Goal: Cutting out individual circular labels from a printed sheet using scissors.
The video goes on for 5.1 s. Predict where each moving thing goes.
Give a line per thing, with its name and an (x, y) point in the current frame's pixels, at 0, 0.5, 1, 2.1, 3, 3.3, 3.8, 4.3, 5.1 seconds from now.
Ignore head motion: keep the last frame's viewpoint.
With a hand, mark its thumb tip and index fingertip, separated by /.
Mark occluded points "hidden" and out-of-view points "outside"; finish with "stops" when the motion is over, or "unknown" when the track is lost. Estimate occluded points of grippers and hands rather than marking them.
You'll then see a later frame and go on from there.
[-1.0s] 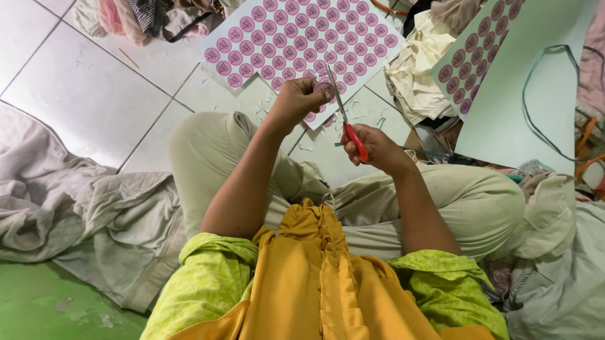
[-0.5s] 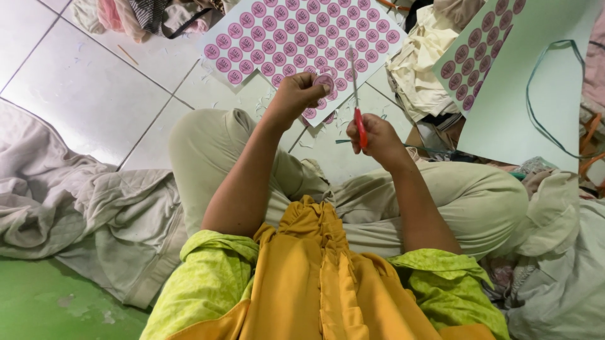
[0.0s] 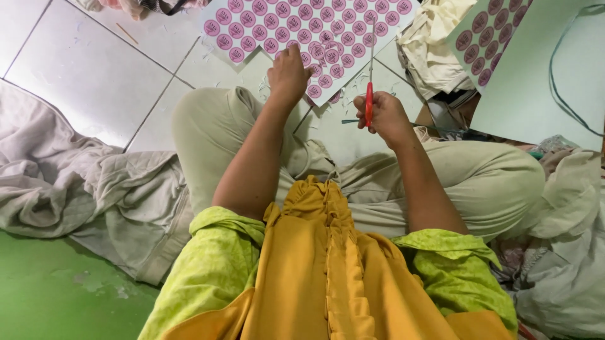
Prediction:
red-handled scissors: (370, 87) (379, 80) (386, 73) (388, 78) (373, 79) (363, 82) (337, 104) (320, 102) (371, 74)
sheet of pink circular labels with a notched edge: (310, 19) (310, 19) (312, 20) (315, 28) (324, 22) (333, 26) (331, 20) (324, 23) (314, 26)
left hand: (311, 69)/(295, 54) (285, 111)/(272, 83) (311, 85)/(303, 67) (350, 106)/(355, 94) (260, 44)/(259, 49) (276, 46)/(281, 44) (283, 58)/(280, 56) (272, 71)/(264, 60) (343, 66)/(348, 52)
right hand: (356, 100)/(360, 106) (365, 96)/(380, 94) (366, 89)/(376, 92) (368, 78)/(370, 95) (357, 89)/(360, 97) (352, 94)/(351, 101) (338, 110)/(332, 122) (318, 112)/(316, 123) (365, 79)/(365, 89)

